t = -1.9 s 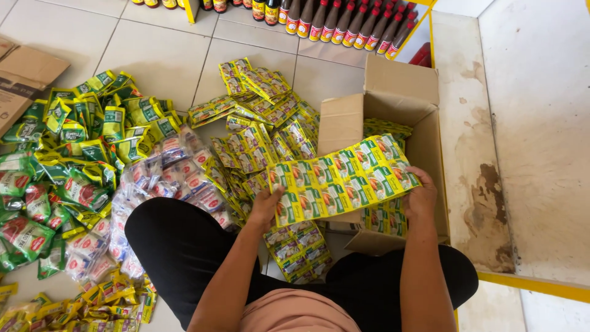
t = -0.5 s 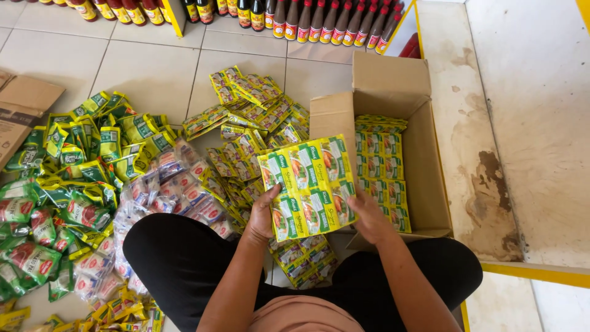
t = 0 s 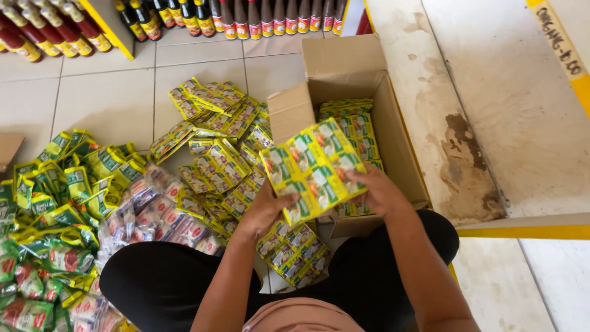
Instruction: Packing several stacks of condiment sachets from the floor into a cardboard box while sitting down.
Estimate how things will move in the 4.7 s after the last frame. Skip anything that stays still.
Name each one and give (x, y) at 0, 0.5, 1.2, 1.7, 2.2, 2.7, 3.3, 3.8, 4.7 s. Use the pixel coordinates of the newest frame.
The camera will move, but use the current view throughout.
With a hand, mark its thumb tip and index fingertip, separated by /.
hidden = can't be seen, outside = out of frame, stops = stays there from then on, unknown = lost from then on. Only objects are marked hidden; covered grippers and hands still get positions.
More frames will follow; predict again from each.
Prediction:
yellow-green Knorr sachet strip: (313, 171) (370, 118) (355, 134) (349, 131) stops
yellow-purple sachet stack: (243, 198) (243, 198) (243, 198) (243, 198) (243, 198) (243, 198) (243, 198) (243, 198) (262, 185)
left hand: (299, 194)/(291, 172) (362, 125)/(349, 116) (346, 141)/(327, 122) (343, 154)/(343, 139) (348, 160)/(344, 148) (330, 162)/(333, 145) (307, 206)/(305, 195) (294, 224)/(292, 213) (283, 211)/(267, 205)
right hand: (348, 171)/(341, 170) (393, 129)/(387, 128) (360, 155)/(359, 155) (358, 154)/(363, 152) (350, 159)/(358, 149) (339, 130)/(343, 120) (284, 194)/(279, 180) (304, 181)/(306, 180) (293, 191)/(295, 186)

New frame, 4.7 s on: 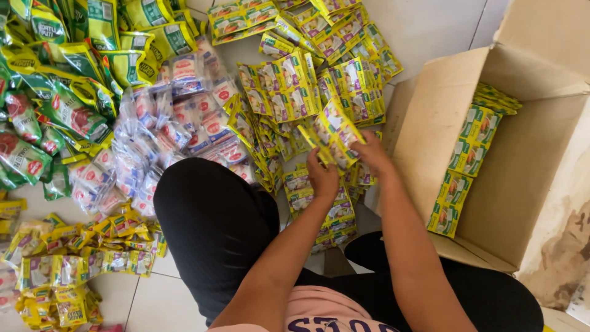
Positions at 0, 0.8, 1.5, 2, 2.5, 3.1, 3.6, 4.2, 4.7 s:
yellow-green Knorr sachet strip: hidden hidden (341, 195) (341, 195) (341, 195) (334, 196) (320, 153) (324, 138) (315, 140)
yellow-green Knorr sachet stack: hidden (323, 172) (323, 172) (323, 172) (323, 172) (322, 169) (312, 141) (300, 122) (297, 121)
yellow-purple sachet stack: (334, 134) (359, 100) stops
yellow-purple sachet strip: (324, 212) (332, 210) (316, 142) (312, 82) (288, 66) stops
left hand: (330, 164)/(316, 147) (321, 193)/(317, 178) (286, 105)/(291, 92) (265, 52)/(268, 38) (322, 126)/(327, 110) (322, 178)/(312, 177) (305, 149)/(299, 143) (298, 156)/(281, 133) (302, 163)/(277, 133)
right hand: (351, 145)/(352, 137) (360, 138)/(361, 135) (325, 165)/(324, 155) (336, 165)/(331, 152) (340, 177)/(350, 175) (332, 189)/(341, 194) (314, 173)/(309, 163) (323, 152)/(327, 141) (320, 144)/(330, 140)

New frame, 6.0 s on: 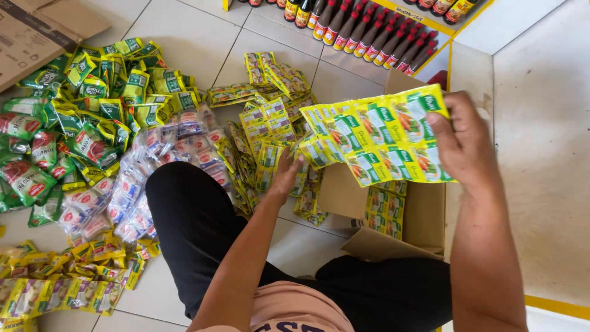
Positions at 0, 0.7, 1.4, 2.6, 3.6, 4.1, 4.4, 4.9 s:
yellow-green Knorr sachet strip: (378, 136) (388, 153) (392, 169) (326, 165) (346, 173) (351, 177) (349, 183) (356, 194)
yellow-green Knorr sachet stack: (277, 168) (285, 160) (296, 150) stops
left hand: (303, 158)/(287, 148) (294, 151)/(301, 142) (320, 163)/(337, 165) (284, 153)/(315, 150) (315, 169)/(317, 158) (314, 166)/(316, 157) (313, 161)/(316, 156) (296, 147)/(301, 147)
right hand: (429, 114)/(435, 112) (486, 131)/(487, 127) (456, 143)/(463, 142) (364, 180)/(357, 181) (361, 194)/(374, 172) (375, 195)/(370, 184) (373, 200)/(363, 191) (383, 204)/(366, 197)

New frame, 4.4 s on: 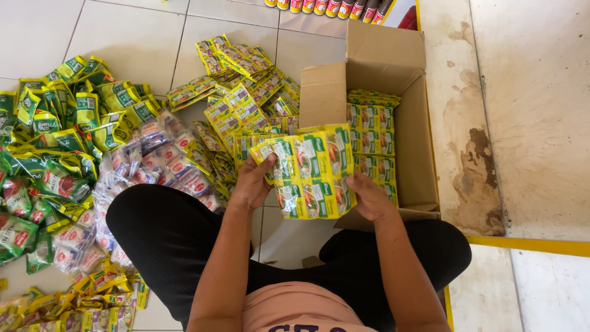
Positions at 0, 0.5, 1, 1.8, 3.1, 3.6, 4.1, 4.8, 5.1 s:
yellow-green Knorr sachet strip: (309, 172) (319, 182) (325, 182) (338, 175) (341, 164) (340, 164) (347, 168) stops
left hand: (272, 156)/(275, 150) (251, 146)/(257, 144) (268, 159)/(253, 145) (313, 172)/(305, 168) (333, 155)/(352, 154) (324, 161)/(326, 155) (298, 172)/(294, 166) (307, 169)/(295, 149) (312, 170)/(302, 159)
right hand: (347, 177)/(337, 169) (358, 179)/(341, 176) (348, 194)/(336, 178) (362, 174)/(359, 170) (378, 162)/(349, 163) (374, 169)/(360, 166) (377, 173)/(373, 170) (376, 173)/(370, 176) (374, 173)/(369, 175)

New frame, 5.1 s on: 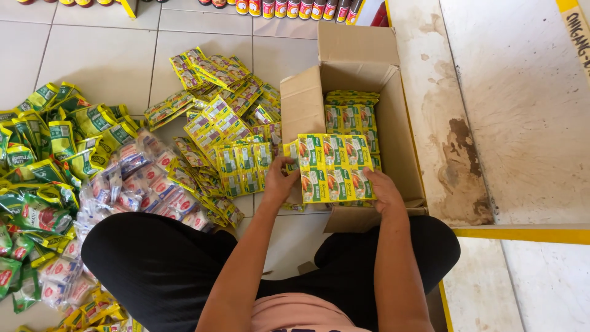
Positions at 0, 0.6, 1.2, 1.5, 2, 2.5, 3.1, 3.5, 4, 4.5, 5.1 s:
yellow-green Knorr sachet strip: (334, 168) (341, 167) (336, 166) (337, 166) (384, 124) (358, 172) (357, 167) (362, 163) (373, 175) stops
yellow-green Knorr sachet stack: (244, 168) (244, 168) (244, 168) (244, 168) (244, 168) (244, 168) (244, 168) (244, 168) (244, 168) (258, 160) (267, 172)
left hand: (302, 172)/(291, 162) (322, 164)/(309, 148) (310, 166)/(297, 156) (311, 164)/(312, 162) (358, 138)/(353, 128) (340, 169)/(334, 164) (341, 160)/(338, 149) (356, 175)/(347, 159) (321, 147)/(323, 133) (254, 169)/(241, 159) (251, 183)/(231, 173)
right hand: (365, 168)/(360, 171) (365, 167)/(360, 169) (364, 168)/(358, 167) (370, 166)/(364, 161) (417, 133)/(411, 130) (385, 164)/(385, 164) (376, 165)/(377, 167) (373, 158)/(375, 155) (351, 150)/(352, 148) (273, 169)/(270, 166) (280, 167)/(285, 160)

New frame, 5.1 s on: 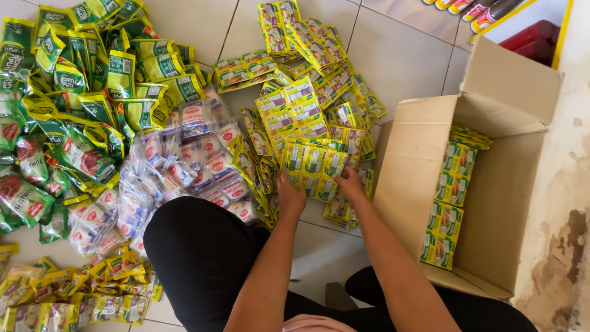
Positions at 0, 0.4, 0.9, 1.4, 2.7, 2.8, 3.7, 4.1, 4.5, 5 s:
yellow-green Knorr sachet stack: (313, 170) (312, 174) (280, 195) (356, 224) (472, 249) (476, 246) (492, 304) outside (501, 304) (513, 288)
left hand: (300, 187)/(282, 168) (297, 183)/(277, 166) (263, 164)/(292, 160) (320, 229)/(337, 219) (464, 316)/(451, 273) (465, 312)/(450, 266) outside/(540, 317) outside outside/(560, 329) (535, 314)/(502, 232)
right hand: (334, 176)/(339, 167) (331, 182)/(335, 171) (321, 231)/(307, 226) (427, 266)/(433, 254) (534, 331)/(532, 290) outside/(550, 299) (524, 331)/(532, 294) outside/(589, 310) outside/(553, 310) outside/(586, 327)

